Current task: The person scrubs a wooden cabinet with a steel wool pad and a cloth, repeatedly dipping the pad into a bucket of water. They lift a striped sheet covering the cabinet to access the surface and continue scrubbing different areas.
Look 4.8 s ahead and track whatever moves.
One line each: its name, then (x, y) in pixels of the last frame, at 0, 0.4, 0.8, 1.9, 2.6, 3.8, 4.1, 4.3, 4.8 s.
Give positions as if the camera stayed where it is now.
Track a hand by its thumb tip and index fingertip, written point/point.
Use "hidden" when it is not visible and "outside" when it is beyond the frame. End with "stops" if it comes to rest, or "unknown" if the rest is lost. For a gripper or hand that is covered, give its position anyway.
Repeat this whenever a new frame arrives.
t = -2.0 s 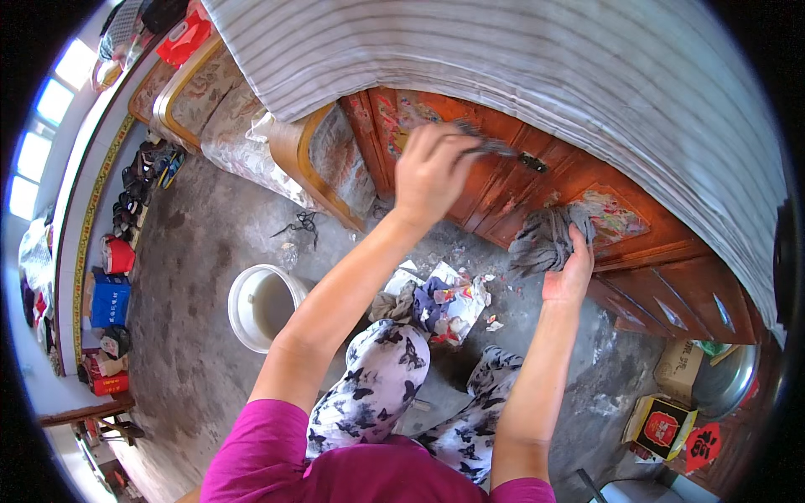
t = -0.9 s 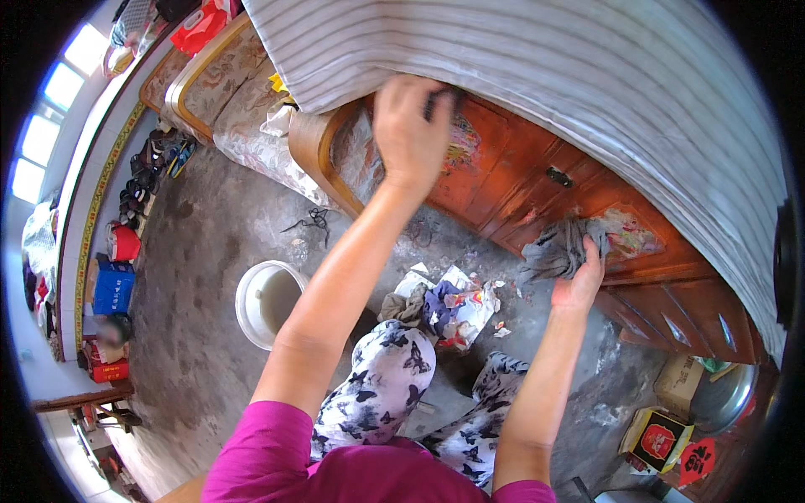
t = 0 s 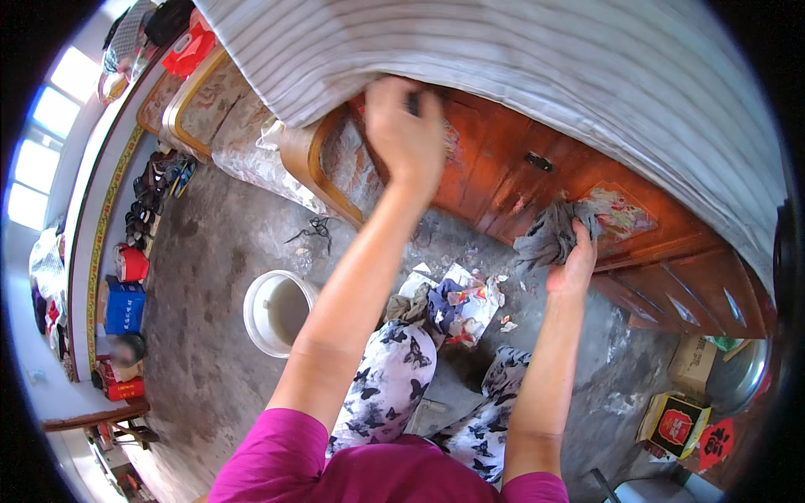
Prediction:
steel wool pad: (416, 102) (451, 119) (457, 125) (351, 91) (384, 122) (362, 97) (388, 134) (411, 112) (423, 125)
left hand: (435, 98)/(425, 95) (442, 101)/(429, 85) (459, 114)/(452, 103) (368, 79)/(356, 79) (381, 120)/(377, 112) (377, 97)/(371, 94) (389, 134)/(384, 129) (410, 116)/(406, 111) (418, 134)/(416, 129)

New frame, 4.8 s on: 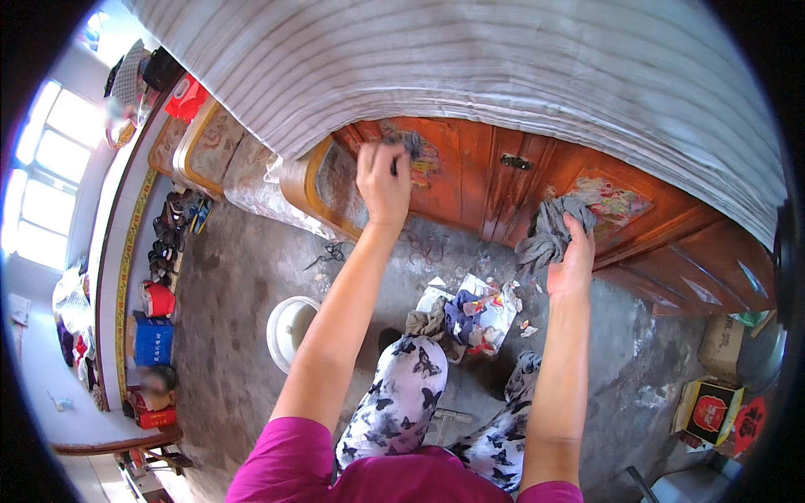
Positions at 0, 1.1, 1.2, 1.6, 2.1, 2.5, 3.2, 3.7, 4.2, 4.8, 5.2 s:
steel wool pad: (406, 147) (454, 188) (469, 163) (476, 180) (438, 157) (463, 142) (488, 142) (473, 196) (452, 195) (403, 167) (425, 135)
left hand: (404, 156)/(400, 152) (448, 190)/(451, 188) (454, 168)/(455, 165) (462, 181)/(465, 178) (431, 159)/(426, 154) (452, 145)/(449, 139) (470, 153)/(470, 146) (462, 199)/(463, 191) (442, 197)/(442, 192) (402, 162)/(395, 157) (432, 142)/(428, 143)

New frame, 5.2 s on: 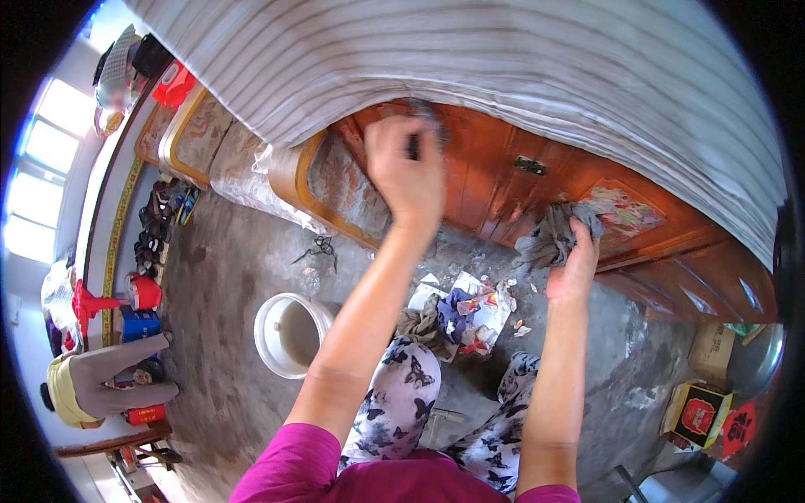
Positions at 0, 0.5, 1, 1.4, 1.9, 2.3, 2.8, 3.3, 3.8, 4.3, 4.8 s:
steel wool pad: (423, 123) (375, 112) (371, 112) (434, 169) (412, 152) (416, 141) (419, 128) (430, 170) (429, 161) (427, 160) (410, 210)
left hand: (430, 132)/(425, 132) (375, 115)/(369, 108) (376, 114)/(369, 111) (420, 169)/(418, 162) (400, 150)/(396, 146) (400, 140)/(397, 135) (407, 137)/(409, 130) (420, 152)/(410, 136) (417, 142)/(412, 131) (415, 137)/(415, 131) (410, 179)/(408, 171)

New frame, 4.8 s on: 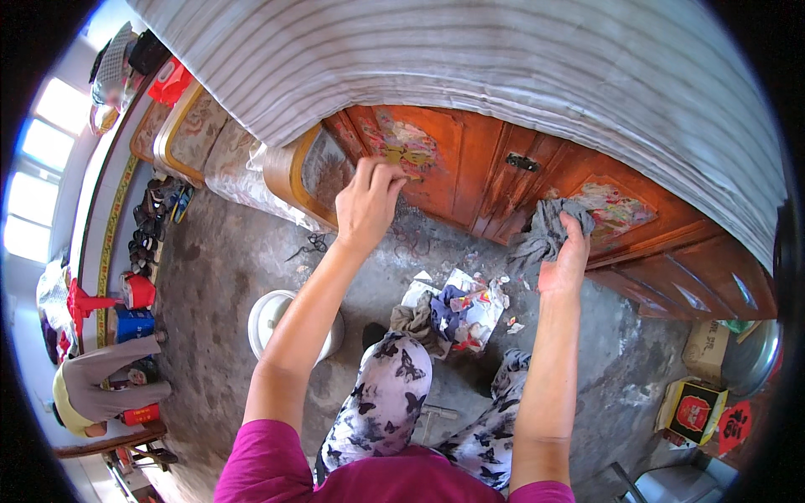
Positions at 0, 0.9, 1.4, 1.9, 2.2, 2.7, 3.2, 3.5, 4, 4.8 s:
steel wool pad: (404, 206) hidden hidden (405, 185) (419, 179) (425, 190) (431, 201) (438, 209) (425, 205) (426, 193)
left hand: (404, 176)/(402, 168) (396, 206)/(407, 199) (421, 222)/(429, 201) (397, 164)/(415, 151) (410, 155)/(422, 143) (401, 182)/(410, 173) (430, 170)/(432, 149) (431, 173)/(435, 155) (421, 172)/(427, 162) (422, 167)/(428, 157)

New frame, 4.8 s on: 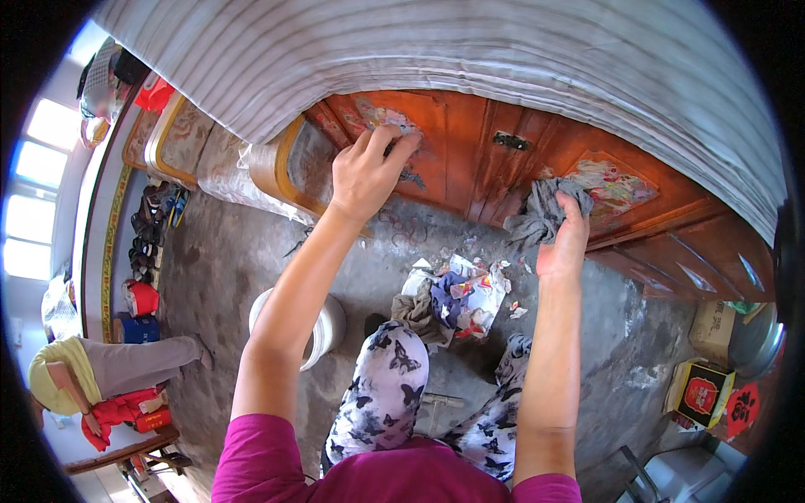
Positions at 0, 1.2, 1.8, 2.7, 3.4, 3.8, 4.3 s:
steel wool pad: (410, 177) (434, 167) (419, 179) (433, 171) (440, 169) (403, 184) (418, 188)
left hand: (404, 150)/(409, 140) (410, 133)/(393, 126) (400, 144)/(376, 141) (409, 139)/(386, 131) (413, 140)/(402, 141) (380, 163)/(374, 169) (403, 146)/(378, 149)

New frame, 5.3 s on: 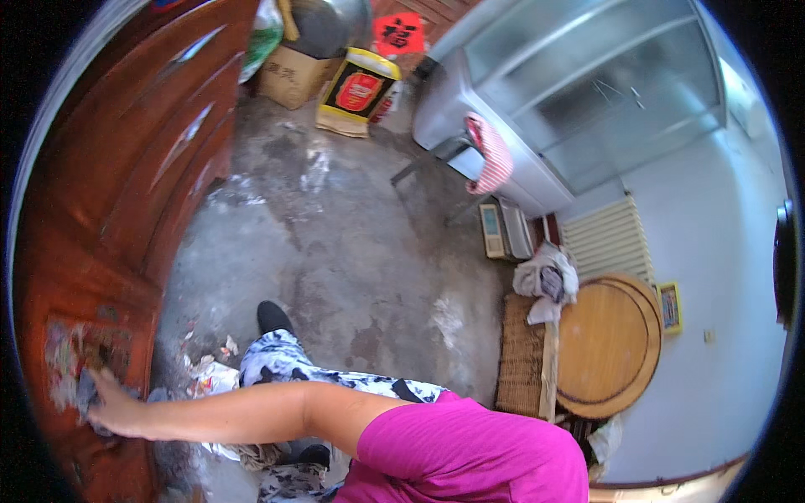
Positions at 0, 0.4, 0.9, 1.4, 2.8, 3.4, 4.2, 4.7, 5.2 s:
grey cloth: (88, 397) (99, 406) (96, 398) (95, 397) (93, 399) (92, 400) (96, 398) (102, 395) (116, 407)
left hand: (98, 469)/(94, 464) (85, 386)/(82, 380) (86, 382)/(84, 376) (86, 385)/(84, 380) (89, 399)/(88, 394) (92, 408)/(90, 403) (96, 419)/(94, 415) outside outside
right hand: (95, 413)/(94, 368) (105, 424)/(98, 385) (96, 412)/(96, 376) (96, 410)/(97, 375) (95, 411)/(97, 373) (93, 414)/(95, 375) (91, 408)/(90, 378) (108, 413)/(101, 384) (96, 392)/(95, 382)

